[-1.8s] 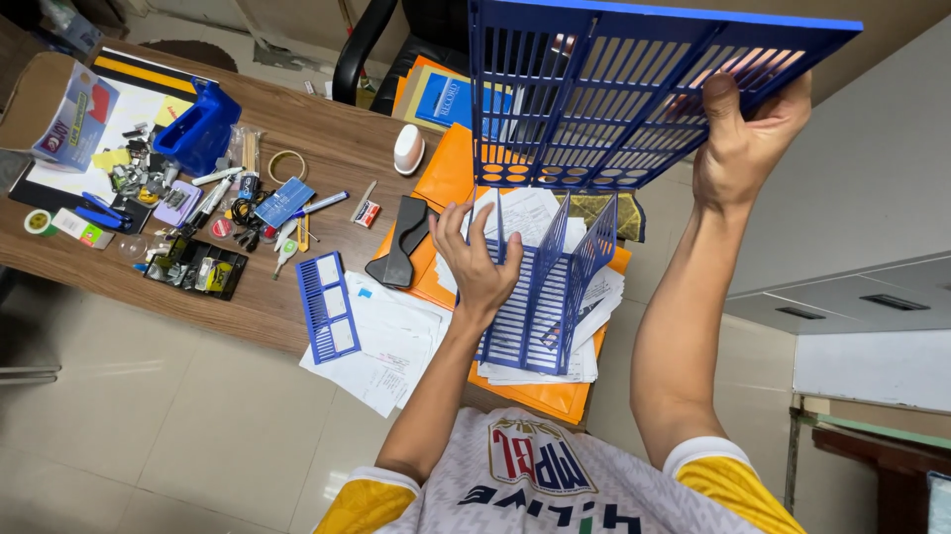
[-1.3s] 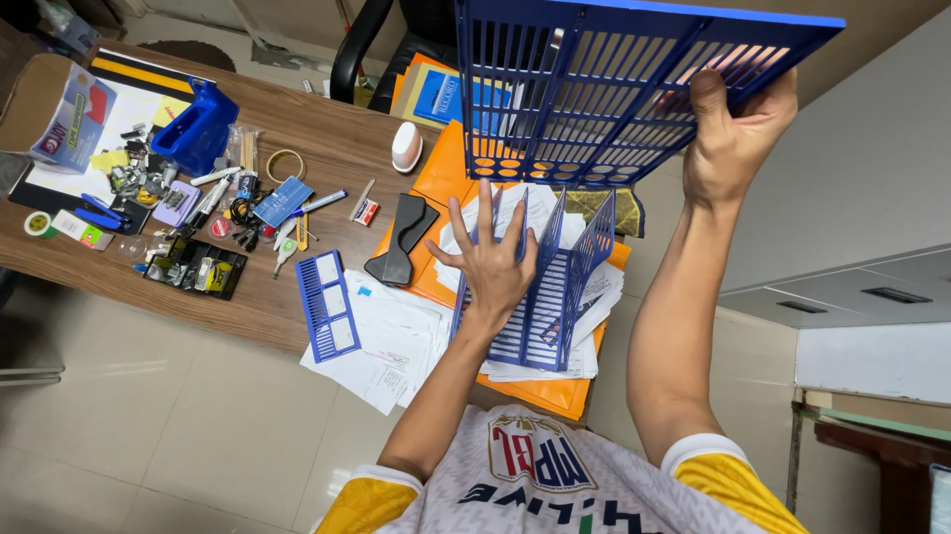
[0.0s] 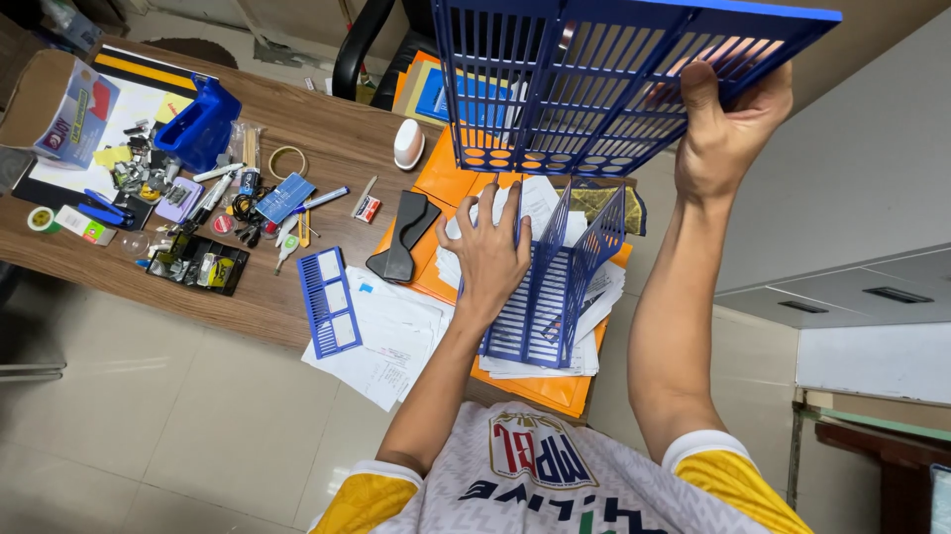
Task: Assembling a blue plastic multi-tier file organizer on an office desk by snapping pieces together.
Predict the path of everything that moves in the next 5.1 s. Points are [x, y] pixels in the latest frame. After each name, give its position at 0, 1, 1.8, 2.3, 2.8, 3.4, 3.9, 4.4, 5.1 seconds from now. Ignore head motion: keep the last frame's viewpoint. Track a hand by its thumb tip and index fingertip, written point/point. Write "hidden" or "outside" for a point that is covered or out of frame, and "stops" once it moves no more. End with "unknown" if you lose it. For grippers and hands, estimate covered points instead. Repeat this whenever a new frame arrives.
large blue slotted plastic panel: [582, 89] [573, 107] [591, 73] [568, 67] [548, 125] [551, 128] [553, 128] [562, 82] [556, 93]
left hand: [524, 221]/[514, 188] [515, 215]/[510, 182] [533, 227]/[519, 192] [474, 166]/[457, 136] [503, 143]/[505, 140] [505, 139]/[514, 137] [503, 133]/[513, 134] [497, 175]/[455, 123] [496, 227]/[499, 201]
right hand: [696, 74]/[720, 52] [679, 92]/[698, 84] [723, 34]/[739, 29] [666, 14]/[681, 17] [598, 67]/[605, 67] [596, 73]/[601, 72] [598, 79]/[605, 77] [601, 105]/[599, 90] [608, 117]/[609, 95]

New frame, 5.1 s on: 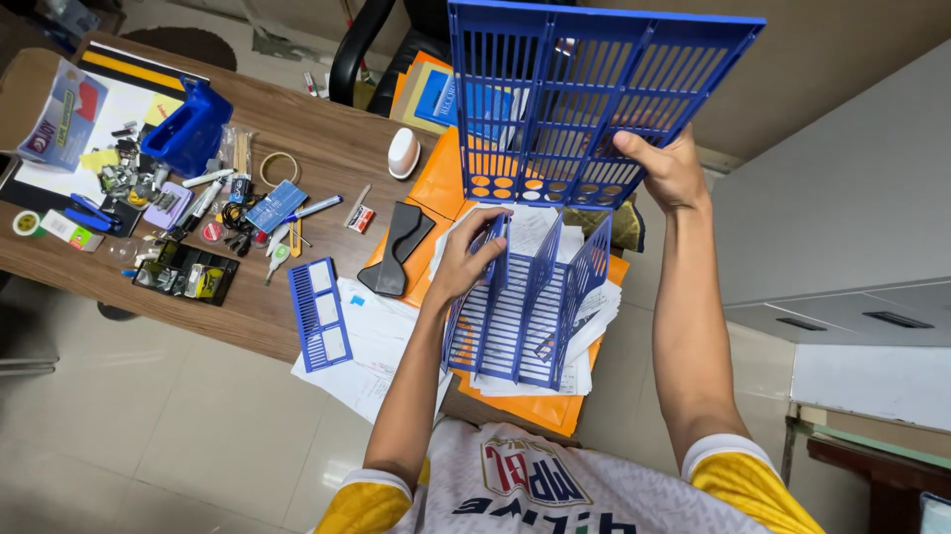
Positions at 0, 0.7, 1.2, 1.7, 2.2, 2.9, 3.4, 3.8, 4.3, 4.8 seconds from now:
large blue slotted plastic panel: [568, 111] [600, 116] [612, 117] [607, 114] [607, 117] [606, 127] [605, 130] [602, 133] [602, 137] [587, 138]
left hand: [503, 241]/[507, 215] [475, 219]/[475, 192] [469, 214]/[473, 190] [470, 214]/[472, 191] [473, 214]/[474, 191] [471, 213]/[473, 194] [471, 213]/[474, 191] [472, 207]/[472, 185] [467, 196]/[471, 180] [462, 182]/[474, 173]
right hand: [619, 137]/[620, 115] [656, 145]/[662, 115] [664, 147]/[668, 117] [660, 145]/[665, 113] [659, 147]/[668, 116] [654, 153]/[661, 122] [656, 154]/[662, 123] [653, 157]/[660, 132] [646, 162]/[655, 136] [637, 165]/[645, 143]

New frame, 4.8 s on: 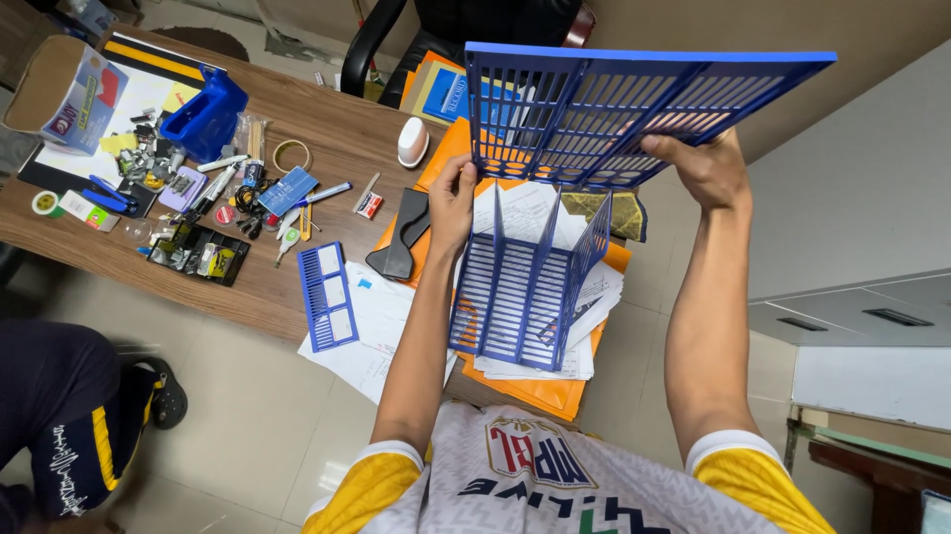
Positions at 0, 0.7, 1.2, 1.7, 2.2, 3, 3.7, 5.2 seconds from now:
large blue slotted plastic panel: [597, 119] [584, 113] [594, 114] [582, 111] [557, 91] [549, 90] [544, 86] [552, 112]
left hand: [472, 164]/[483, 155] [471, 166]/[489, 174] [469, 239]/[453, 219] [535, 235]/[525, 196] [523, 230]/[520, 189] [523, 227]/[518, 189] [531, 225]/[525, 189] [510, 211]/[502, 181]
right hand: [647, 145]/[655, 123] [637, 143]/[643, 125] [642, 146]/[650, 126] [638, 140]/[643, 119] [616, 117]/[614, 95] [612, 110]/[608, 88] [608, 102]/[603, 81] [604, 134]/[600, 115]

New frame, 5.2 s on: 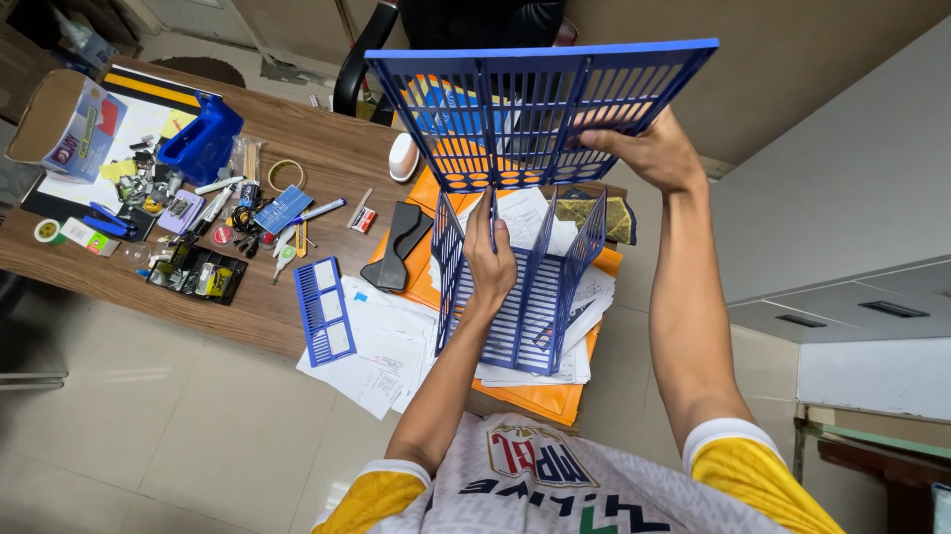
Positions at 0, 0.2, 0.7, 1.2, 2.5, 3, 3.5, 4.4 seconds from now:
large blue slotted plastic panel: [532, 122] [534, 121] [531, 107] [534, 118] [516, 102] [514, 112] [520, 113] [513, 117]
left hand: [498, 219]/[489, 190] [498, 218]/[488, 189] [498, 222]/[489, 193] [521, 239]/[486, 211] [545, 236]/[555, 214] [540, 235]/[551, 209] [538, 237]/[557, 217] [600, 247]/[609, 217]
right hand: [583, 140]/[579, 123] [586, 143]/[583, 124] [583, 125]/[577, 110] [584, 134]/[580, 118] [568, 116]/[562, 96] [569, 130]/[562, 110] [574, 137]/[567, 118] [568, 136]/[558, 118]

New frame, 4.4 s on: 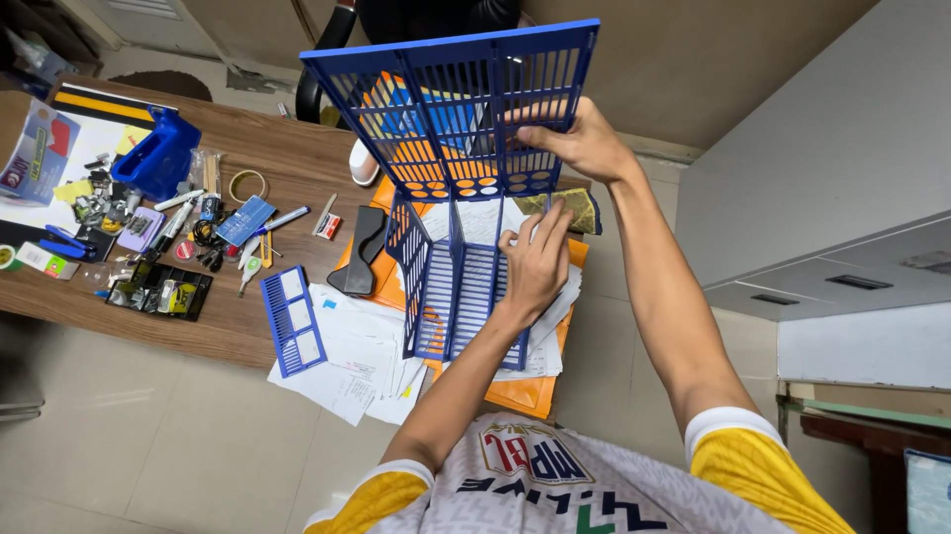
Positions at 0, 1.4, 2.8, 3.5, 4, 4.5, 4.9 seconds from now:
large blue slotted plastic panel: [465, 119] [453, 122] [457, 127] [472, 142] [472, 147] stops
left hand: [563, 242]/[569, 213] [548, 240]/[560, 205] [545, 224]/[542, 205] [556, 237]/[543, 208] [504, 241]/[497, 209] [492, 247]/[499, 208] [495, 249]/[504, 214]
right hand: [521, 135]/[510, 117] [508, 137]/[494, 122] [521, 160]/[505, 148] [529, 184]/[517, 179] stops

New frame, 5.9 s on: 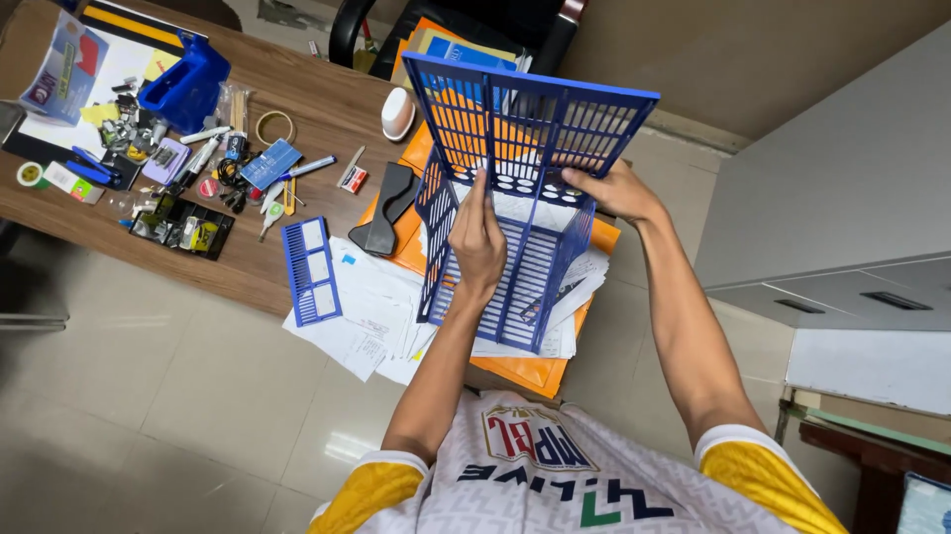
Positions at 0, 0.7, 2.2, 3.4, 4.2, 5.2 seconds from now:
large blue slotted plastic panel: [522, 133] [530, 151] [538, 166] [527, 196] [535, 196] [547, 201]
blue file organizer base with dividers: [499, 263] [502, 267] [503, 271] [501, 276] [510, 276] [523, 275]
left hand: [485, 200]/[479, 173] [493, 198]/[495, 171] [498, 206]/[504, 174] [497, 211]/[504, 177] [464, 183]/[453, 162] [474, 182]/[468, 156]
right hand: [563, 180]/[555, 166] [578, 175]/[570, 161] [537, 137]/[525, 98] [529, 174]/[524, 165] [487, 162]/[479, 136] [486, 150]/[480, 138]

